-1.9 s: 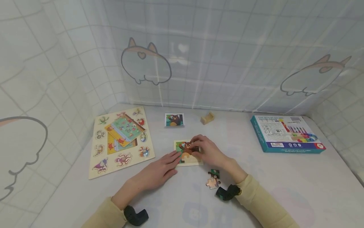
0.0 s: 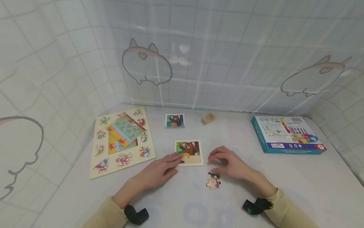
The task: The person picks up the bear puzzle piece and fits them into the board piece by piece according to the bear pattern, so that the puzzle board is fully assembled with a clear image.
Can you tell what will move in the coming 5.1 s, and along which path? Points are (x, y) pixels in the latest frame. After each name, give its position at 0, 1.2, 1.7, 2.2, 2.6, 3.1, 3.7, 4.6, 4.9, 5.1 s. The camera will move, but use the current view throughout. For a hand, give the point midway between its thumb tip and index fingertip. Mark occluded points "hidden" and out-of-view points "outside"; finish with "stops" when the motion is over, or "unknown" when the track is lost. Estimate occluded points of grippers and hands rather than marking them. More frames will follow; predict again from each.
orange bear belly puzzle piece: (213, 183) (206, 174) (205, 175) (206, 174) (206, 174) (200, 168) (190, 160) (187, 158) stops
dark green corner puzzle piece: (214, 174) (216, 168) (216, 168) (217, 168) (216, 168) (213, 165) (204, 162) (199, 158) stops
right hand: (204, 170) (205, 177) (204, 178) (204, 178) (204, 177) (199, 171) (189, 163) (185, 162) stops

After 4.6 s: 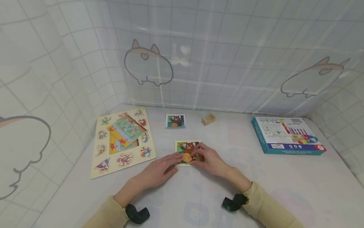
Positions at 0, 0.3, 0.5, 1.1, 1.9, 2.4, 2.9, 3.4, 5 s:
dark green corner puzzle piece: (200, 158) (200, 158) (199, 158) (200, 158) (201, 158) (202, 158) (204, 160) (219, 159) (226, 152)
right hand: (186, 162) (186, 161) (186, 161) (186, 162) (187, 161) (187, 161) (189, 163) (204, 161) (225, 155)

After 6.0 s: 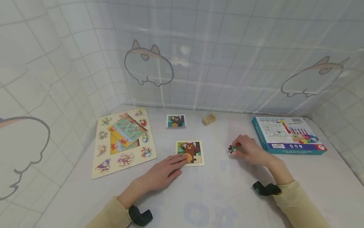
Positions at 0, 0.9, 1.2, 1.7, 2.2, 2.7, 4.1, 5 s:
dark green corner puzzle piece: (232, 149) (254, 127) (259, 123) (221, 136) (204, 147) (200, 156) (199, 157) (198, 159)
right hand: (229, 152) (251, 129) (255, 125) (218, 139) (199, 149) (194, 158) (194, 161) (194, 162)

